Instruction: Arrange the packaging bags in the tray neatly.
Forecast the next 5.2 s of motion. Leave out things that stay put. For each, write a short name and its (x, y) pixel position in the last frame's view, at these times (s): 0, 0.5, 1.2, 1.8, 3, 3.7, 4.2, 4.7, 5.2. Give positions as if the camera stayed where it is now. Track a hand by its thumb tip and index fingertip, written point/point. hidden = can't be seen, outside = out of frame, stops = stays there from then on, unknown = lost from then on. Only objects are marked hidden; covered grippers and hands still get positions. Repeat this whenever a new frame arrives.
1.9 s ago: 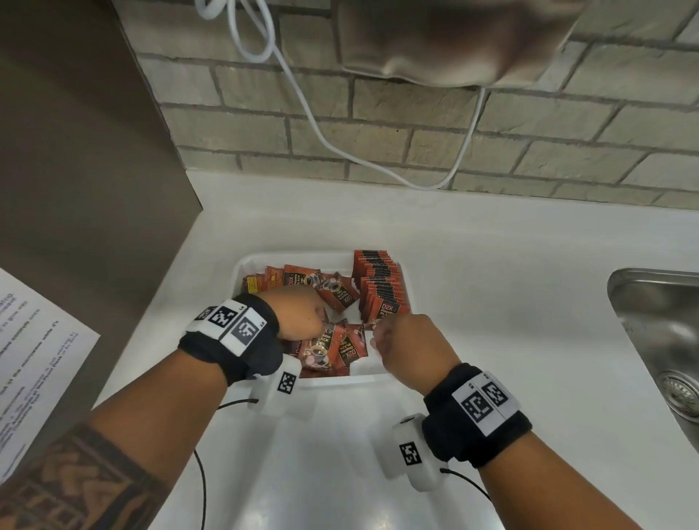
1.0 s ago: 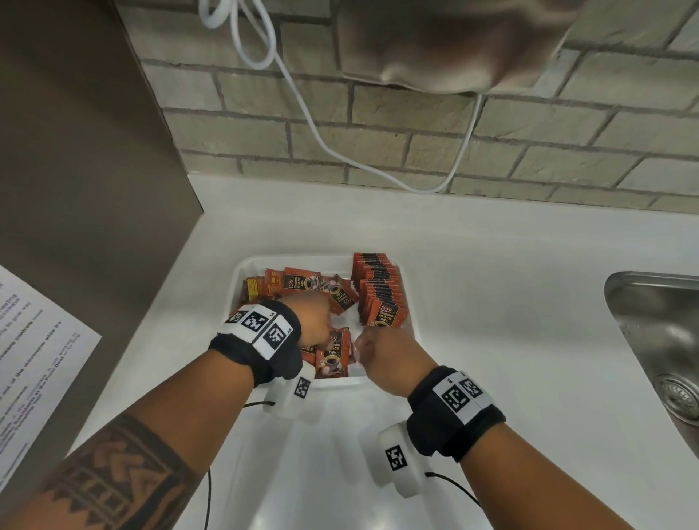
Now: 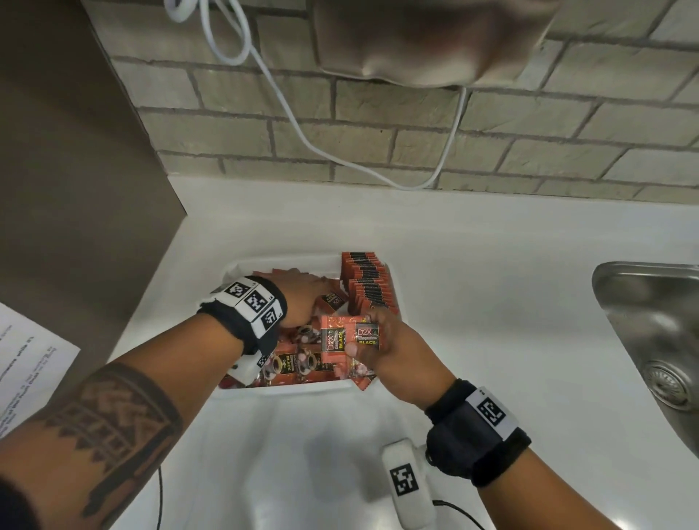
bunch of orange coffee sachets: (349, 337) (353, 338) (343, 341) (322, 293) (314, 335) (314, 333) (331, 309) (344, 295) (336, 293)
orange coffee sachet: (331, 301) (329, 295) (312, 292) (282, 280) hidden hidden hidden hidden hidden
left hand: (308, 306)/(337, 287) (321, 301)/(308, 298) (304, 295)/(303, 274) (296, 275)/(300, 272) (324, 334)/(334, 326) (316, 329)/(319, 333) (328, 293)/(338, 281) (348, 290)/(347, 271) (335, 260)/(352, 269)
right hand: (346, 342)/(353, 321) (350, 341)/(357, 322) (343, 344)/(348, 325) (341, 294)/(345, 277) (357, 355)/(349, 342) (360, 342)/(352, 342) (383, 286)/(381, 279) (384, 279)/(373, 268) (343, 304)/(341, 273)

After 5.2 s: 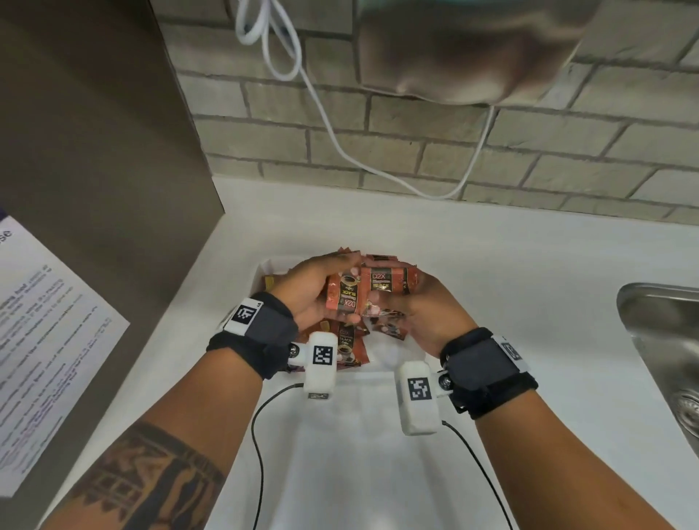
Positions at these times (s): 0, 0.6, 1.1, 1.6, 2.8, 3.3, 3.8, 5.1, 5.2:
bunch of orange coffee sachets: (360, 288) (352, 276) (366, 281) (357, 282) (361, 277) (363, 274) (360, 271) (377, 280) (384, 238)
left hand: (362, 258)/(376, 267) (357, 272)/(360, 263) (386, 299)/(380, 290) (364, 297)/(370, 278) (360, 280)/(356, 271) (389, 294)/(373, 280) (370, 294)/(367, 265) (390, 298)/(411, 231) (413, 272)/(381, 175)
right hand: (366, 299)/(365, 271) (364, 291)/(371, 277) (367, 272)/(373, 261) (376, 284)/(381, 278) (387, 277)/(387, 259) (372, 276)/(375, 262) (358, 282)/(366, 259) (375, 268)/(369, 271) (387, 249)/(375, 250)

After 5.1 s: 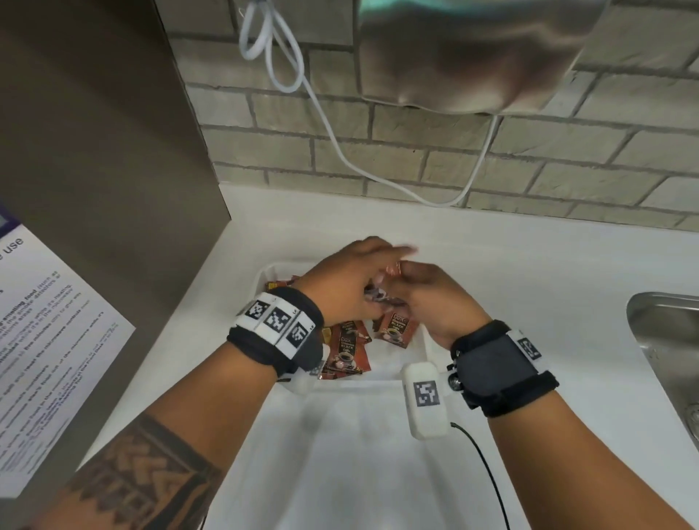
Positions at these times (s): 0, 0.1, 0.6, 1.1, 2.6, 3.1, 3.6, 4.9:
bunch of orange coffee sachets: (378, 288) (385, 246) (374, 260) (366, 275) (381, 357) (380, 355) (375, 328) (376, 356)
left hand: (391, 307)/(413, 239) (413, 281)/(381, 184) (392, 249)/(406, 237) (382, 270)/(383, 254) (394, 363)/(383, 368) (396, 363)/(386, 365) (392, 342)/(393, 324) (396, 359)/(381, 369)
right hand: (375, 276)/(370, 279) (387, 257)/(376, 258) (383, 258)/(394, 232) (391, 266)/(388, 254) (406, 327)/(407, 315) (409, 329)/(412, 314) (396, 322)/(405, 316) (412, 326)/(408, 320)

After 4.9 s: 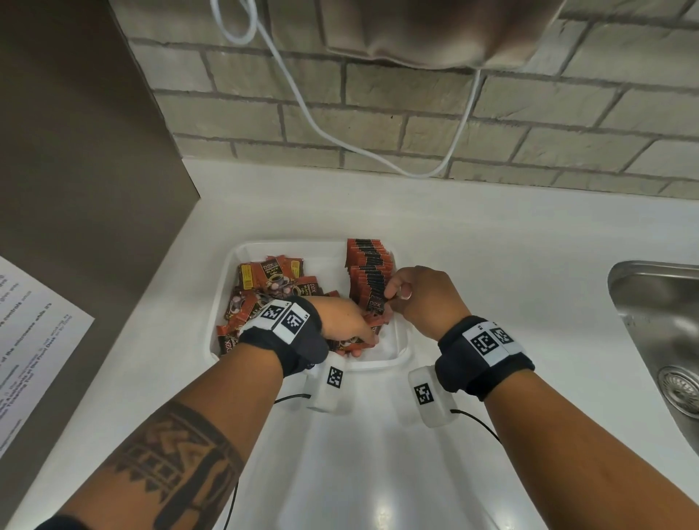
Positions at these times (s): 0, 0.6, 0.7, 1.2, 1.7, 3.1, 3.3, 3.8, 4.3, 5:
bunch of orange coffee sachets: (355, 337) (352, 330) (351, 314) (349, 283) (351, 281) (361, 336) (359, 336) (354, 333) (339, 299) (345, 299)
orange coffee sachet: hidden hidden hidden (364, 282) (373, 286) (377, 310) stops
left hand: (376, 339)/(361, 349) (371, 332)/(363, 339) (368, 316)/(368, 320) (375, 280)/(376, 268) (367, 296)/(377, 264) (377, 342)/(358, 350) (380, 346)/(363, 355) (373, 341)/(356, 348) (348, 306)/(342, 310) (344, 313)/(339, 315)
right hand: (392, 304)/(388, 298) (400, 281)/(403, 282) (395, 281)/(400, 282) (379, 277)/(381, 272) (390, 272)/(385, 274) (388, 306)/(387, 302) (386, 305)/(389, 297) (394, 294)/(400, 288) (409, 265)/(398, 263) (410, 271)/(396, 268)

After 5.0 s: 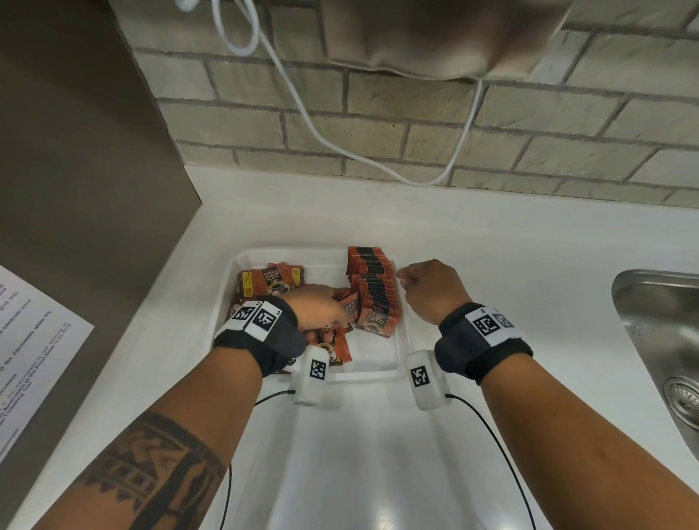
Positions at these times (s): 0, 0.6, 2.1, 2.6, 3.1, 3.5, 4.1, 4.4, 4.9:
bunch of orange coffee sachets: (345, 308) (338, 305) (367, 346) (354, 309) (340, 304) (358, 345) (372, 347) stops
orange coffee sachet: hidden hidden hidden (366, 310) (371, 307) (376, 330) (382, 325) stops
left hand: (345, 322)/(340, 324) (335, 315)/(330, 321) (363, 358)/(357, 364) (373, 322)/(380, 308) (362, 333)/(358, 322) (369, 359)/(369, 357) (377, 358)/(361, 362) (376, 360)/(360, 366) (379, 362)/(368, 359)
right hand: (412, 280)/(397, 277) (401, 278)/(400, 269) (390, 320)/(396, 271) (379, 296)/(383, 293) (396, 292)/(392, 296) (403, 314)/(389, 322) (391, 316)/(394, 316) (393, 319)/(394, 315) (392, 322)/(397, 313)

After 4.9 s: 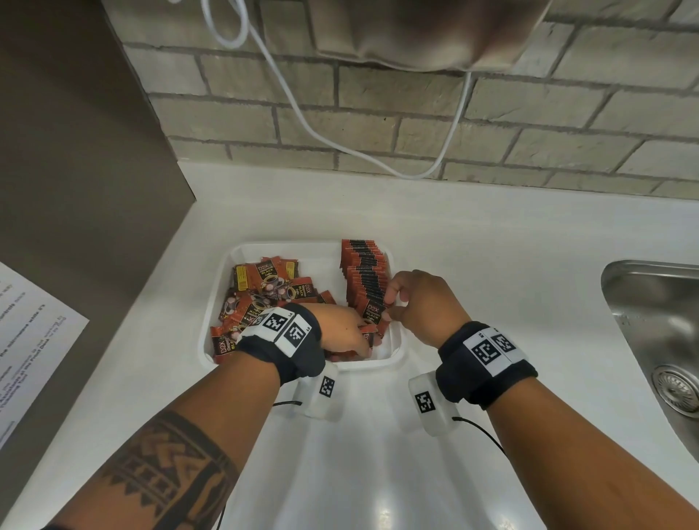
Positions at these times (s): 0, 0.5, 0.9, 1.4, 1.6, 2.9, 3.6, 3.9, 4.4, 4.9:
bunch of orange coffee sachets: (364, 339) (356, 335) (357, 332) (356, 331) (350, 320) (360, 335) (355, 334) (344, 306) (334, 293) (325, 311)
orange coffee sachet: hidden hidden hidden hidden (358, 313) (375, 320) (377, 320) (376, 322) (376, 322) hidden
orange coffee sachet: hidden hidden hidden hidden hidden hidden hidden (350, 302) (355, 293) (368, 321)
left hand: (372, 352)/(362, 350) (362, 350)/(347, 353) (367, 342)/(358, 340) (363, 345)/(356, 348) (361, 333)/(371, 333) (369, 347)/(346, 356) (364, 348)/(347, 354) (349, 325)/(356, 327) (359, 320)/(354, 310) (356, 334)/(344, 337)
right hand: (385, 312)/(389, 304) (385, 315)/(386, 306) (387, 314)/(386, 305) (384, 310)/(390, 303) (366, 310)/(378, 301) (381, 313)/(375, 311) (382, 308)/(379, 303) (363, 302)/(368, 293) (376, 286)/(377, 289) (390, 307)/(386, 312)

